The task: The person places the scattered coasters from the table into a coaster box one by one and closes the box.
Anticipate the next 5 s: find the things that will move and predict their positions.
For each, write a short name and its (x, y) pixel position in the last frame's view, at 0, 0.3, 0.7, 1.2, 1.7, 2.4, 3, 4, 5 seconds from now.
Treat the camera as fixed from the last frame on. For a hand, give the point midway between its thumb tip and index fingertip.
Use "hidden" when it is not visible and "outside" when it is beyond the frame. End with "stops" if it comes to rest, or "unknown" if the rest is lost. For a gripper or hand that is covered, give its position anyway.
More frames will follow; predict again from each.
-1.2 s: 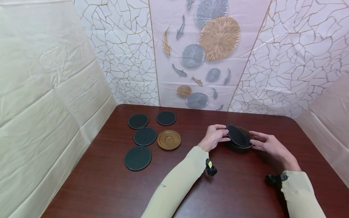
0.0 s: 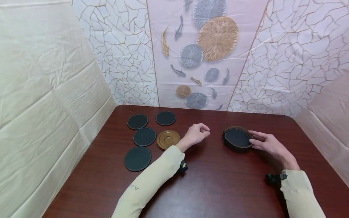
black round coaster: (137, 159) (137, 159) (137, 159) (137, 159) (137, 159) (137, 159) (136, 163) (140, 162) (172, 134)
left hand: (213, 132) (206, 131) (193, 136) (174, 139) (152, 142) (144, 153) (142, 156) (147, 148) (170, 124)

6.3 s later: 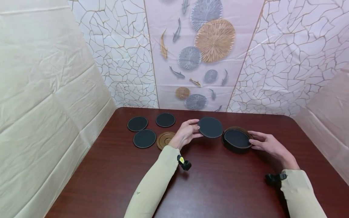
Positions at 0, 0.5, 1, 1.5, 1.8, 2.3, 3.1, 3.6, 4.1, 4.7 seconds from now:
black round coaster: (210, 127) (226, 131) (233, 134) (237, 136) stops
left hand: (203, 123) (218, 126) (225, 129) (230, 132) (230, 133) (226, 133) (210, 130) (192, 126) (174, 124) (154, 129)

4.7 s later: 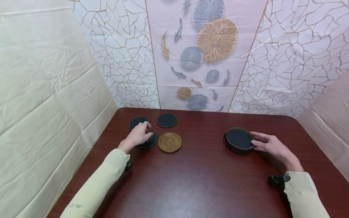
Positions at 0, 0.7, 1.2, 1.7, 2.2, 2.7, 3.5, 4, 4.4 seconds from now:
black round coaster: (146, 139) (146, 139) (146, 139) (146, 143) (146, 142) (146, 141) (154, 135) (171, 125) (184, 127)
left hand: (156, 130) (149, 135) (150, 135) (149, 137) (147, 135) (147, 130) (156, 124) (170, 116) (182, 118)

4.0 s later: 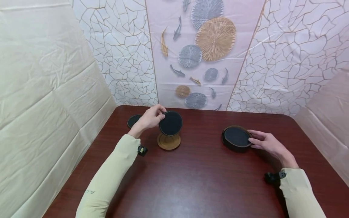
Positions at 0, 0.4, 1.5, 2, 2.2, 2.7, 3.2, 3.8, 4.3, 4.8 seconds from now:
black round coaster: (170, 123) (183, 124) (208, 126) (219, 127) (223, 129) (232, 133) (238, 134) (238, 136) stops
left hand: (169, 114) (181, 116) (202, 120) (212, 123) (215, 125) (225, 127) (230, 128) (230, 131) (222, 127) (203, 126)

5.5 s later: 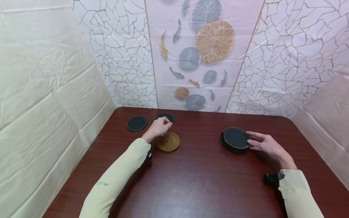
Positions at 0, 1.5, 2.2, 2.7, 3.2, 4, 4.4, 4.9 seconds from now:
black round coaster: (136, 124) (137, 124) (141, 126) (143, 124) (145, 121) (157, 120) (166, 120) (179, 119)
left hand: (175, 125) (136, 123) (139, 127) (139, 122) (142, 117) (153, 113) (162, 114) (175, 113)

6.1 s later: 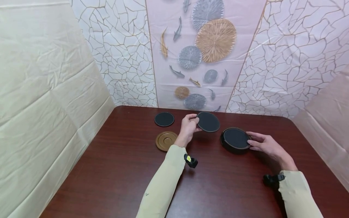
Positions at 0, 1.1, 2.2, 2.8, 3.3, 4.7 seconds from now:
black round coaster: (208, 122) (228, 131) (236, 137) stops
left hand: (201, 116) (221, 126) (228, 135) (225, 133) (210, 125) (165, 113)

